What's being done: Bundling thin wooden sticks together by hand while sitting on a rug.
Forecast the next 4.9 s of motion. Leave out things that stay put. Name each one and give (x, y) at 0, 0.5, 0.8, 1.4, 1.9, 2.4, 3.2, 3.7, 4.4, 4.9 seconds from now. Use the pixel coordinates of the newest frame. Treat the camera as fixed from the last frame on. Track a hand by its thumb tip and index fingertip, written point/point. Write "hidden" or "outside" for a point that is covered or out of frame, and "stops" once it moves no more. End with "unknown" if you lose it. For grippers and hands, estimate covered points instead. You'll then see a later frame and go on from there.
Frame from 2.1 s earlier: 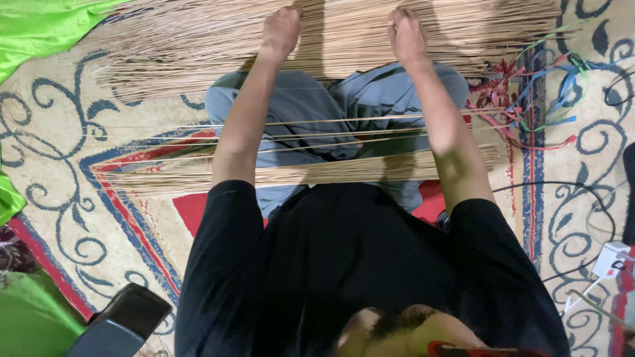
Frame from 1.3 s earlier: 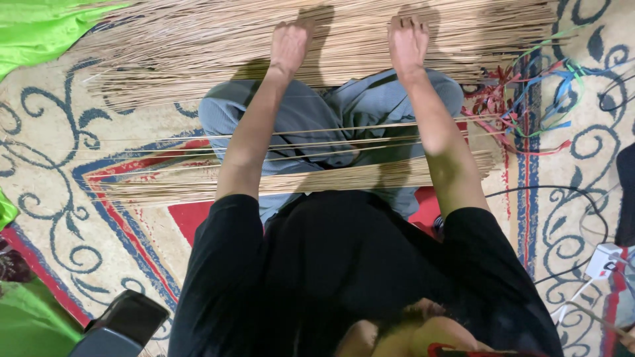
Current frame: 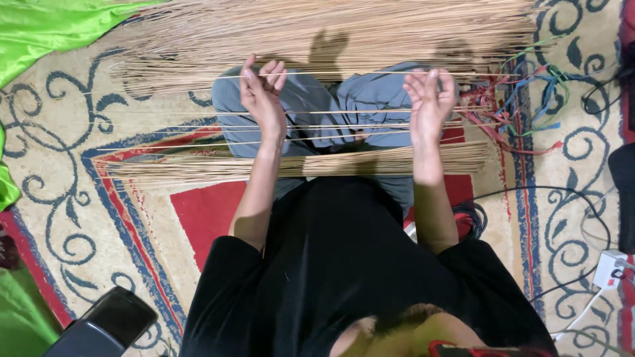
thin wooden stick: (288, 73) (256, 84) (230, 102) (214, 95) (224, 74) (257, 80) (274, 77) (285, 80) (299, 84) (304, 85)
left hand: (247, 73)/(254, 57) (281, 81)/(291, 71) (311, 85)/(324, 80) (322, 77)/(347, 79) (331, 79)/(353, 85) (310, 73)/(334, 77) (318, 71)/(342, 78) (307, 74)/(328, 81) stops
right hand: (433, 73)/(432, 71) (430, 75)/(422, 73) (395, 75)/(385, 72) (400, 79)/(378, 78) (403, 80)/(382, 84) (399, 78)/(379, 78) (395, 81)/(377, 82) (407, 77)/(391, 83) (401, 77)/(385, 82) (397, 80)/(379, 83)

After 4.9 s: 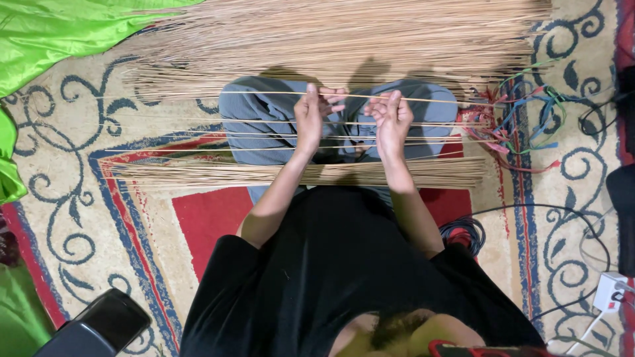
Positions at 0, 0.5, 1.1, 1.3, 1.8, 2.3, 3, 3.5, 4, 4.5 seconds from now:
thin wooden stick: (310, 94) (320, 94) (335, 100) (345, 100) (364, 94) (368, 96) (369, 105) (372, 101) (357, 99) (371, 97)
left hand: (310, 86)/(336, 93) (312, 82)/(334, 93) (298, 86)/(323, 97) (303, 86)/(326, 98) (297, 80)/(315, 90) (302, 80)/(319, 89) (296, 88)/(315, 97) (301, 92)/(318, 95) (285, 93)/(297, 88) (248, 88)/(256, 72)
right hand: (399, 92)/(382, 95) (404, 90)/(388, 94) (402, 94)/(386, 98) (408, 94)/(391, 98) (406, 90)/(389, 94) (402, 92)/(384, 94) (401, 95)/(385, 104) (390, 100)/(374, 103) (408, 98)/(408, 92) (434, 93)/(442, 90)

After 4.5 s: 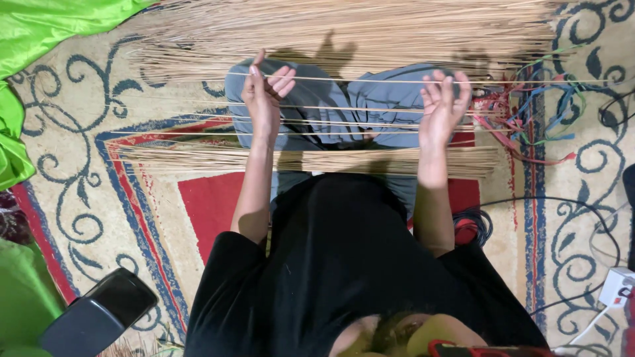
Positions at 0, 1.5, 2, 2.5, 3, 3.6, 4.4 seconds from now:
thin wooden stick: (382, 81) (277, 80) (262, 80) (262, 94) (226, 88) (244, 82) (296, 95)
left hand: (254, 69)/(263, 52) (265, 78)/(284, 78) (293, 76)/(307, 76) (343, 85)/(342, 77) (339, 79)/(346, 66) (319, 78)/(325, 66) (310, 92)/(315, 85)
right hand: (449, 78)/(457, 75) (434, 79)/(427, 78) (440, 84)/(438, 80) (426, 85)/(424, 79) (418, 84)/(417, 81) (449, 80)/(450, 72) (433, 93)/(436, 87)

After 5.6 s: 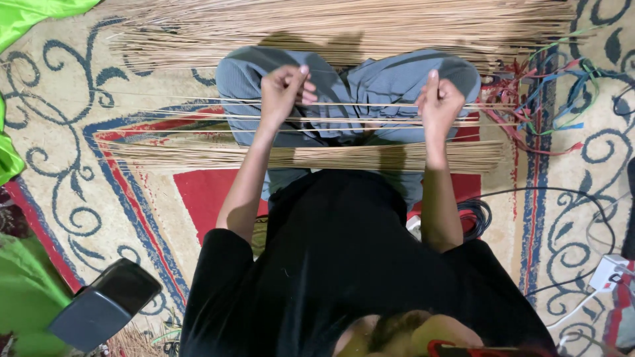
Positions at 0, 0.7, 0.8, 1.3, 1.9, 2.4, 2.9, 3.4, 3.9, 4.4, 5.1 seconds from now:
thin wooden stick: hidden hidden hidden hidden hidden hidden outside (318, 38) (287, 53) (251, 54) (259, 65)
left hand: (306, 68)/(310, 76) (324, 11)/outside (319, 13)/outside (321, 7)/outside outside outside outside (270, 31)/(268, 18) (300, 48)/(315, 43) (337, 56)/(352, 60) (341, 55)/(361, 59)
right hand: (435, 72)/(422, 91) (390, 11)/outside (391, 12)/outside (380, 6)/outside (378, 4)/outside outside/(389, 4) outside/(433, 7) (475, 41)/(476, 42) (451, 56)/(439, 53) (423, 64)/(406, 63) (438, 60)/(420, 59)

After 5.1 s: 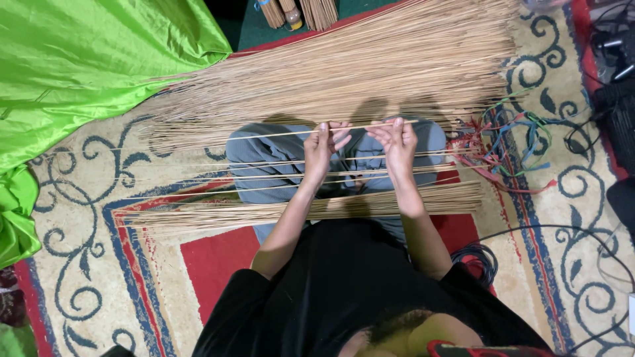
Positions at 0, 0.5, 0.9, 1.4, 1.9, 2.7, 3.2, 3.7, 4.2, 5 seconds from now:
thin wooden stick: (258, 137) (285, 125) (290, 125) (306, 127) (324, 132) (347, 133) (363, 128) (360, 130) (389, 122) (385, 123)
left hand: (323, 123)/(340, 125) (298, 122)/(316, 126) (300, 121)/(317, 125) (309, 122)/(328, 122) (300, 123)/(319, 128) (290, 127)/(313, 129) (306, 125)/(327, 125) (285, 126)/(308, 131) (302, 120)/(324, 118) (272, 121)/(294, 123)
right hand: (401, 120)/(388, 121) (407, 123)/(387, 125) (407, 120)/(389, 123) (391, 126)/(373, 127) (398, 120)/(380, 126) (385, 123)/(366, 129) (371, 125)/(356, 125) (384, 121)/(367, 126) (380, 117)/(363, 119) (395, 116)/(377, 119)

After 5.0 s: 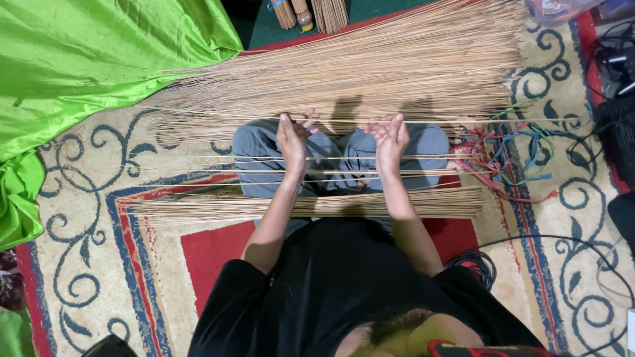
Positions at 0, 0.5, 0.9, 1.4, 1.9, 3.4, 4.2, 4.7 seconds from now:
thin wooden stick: (392, 122) (381, 122) (392, 123) (386, 121) (376, 127) (285, 123) (286, 131) (305, 130)
left hand: (282, 115)/(303, 117) (263, 111)/(286, 118) (254, 113)/(279, 118) (260, 109)/(278, 109) (290, 122)/(310, 124) (293, 120)/(301, 115) (306, 125)/(325, 129) (270, 124)/(288, 124)
right hand: (402, 116)/(384, 118) (406, 116)/(388, 119) (411, 116)/(393, 119) (406, 116)/(388, 118) (386, 122)/(370, 125) (411, 118)/(409, 119) (400, 123)/(381, 131) (444, 122)/(434, 119)

